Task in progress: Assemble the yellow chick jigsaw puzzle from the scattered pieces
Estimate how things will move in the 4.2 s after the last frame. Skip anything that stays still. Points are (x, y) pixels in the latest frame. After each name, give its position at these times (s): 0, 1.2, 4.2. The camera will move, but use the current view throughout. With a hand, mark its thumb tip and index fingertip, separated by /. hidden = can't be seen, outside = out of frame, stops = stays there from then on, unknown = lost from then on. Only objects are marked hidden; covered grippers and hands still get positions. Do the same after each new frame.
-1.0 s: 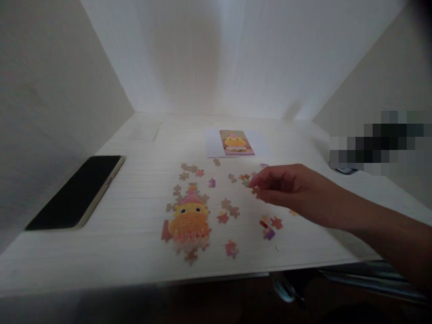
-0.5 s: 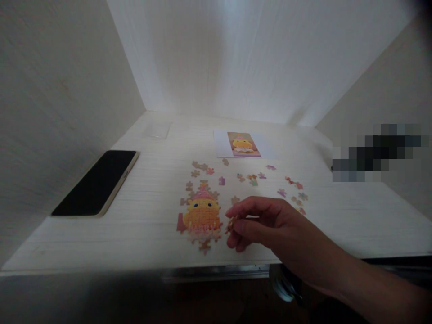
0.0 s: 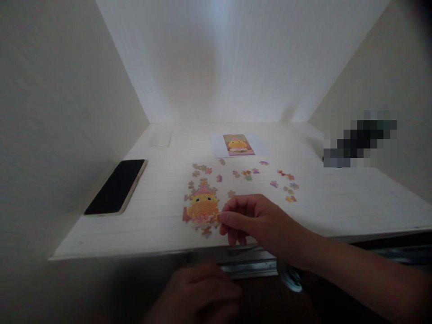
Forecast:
small tan jigsaw piece: (219, 219) (205, 228) (207, 233)
left hand: (232, 298)/(245, 293) (189, 251)/(198, 244) unknown
right hand: (217, 216)/(224, 226) (208, 221)/(208, 230) (268, 292)/(290, 299)

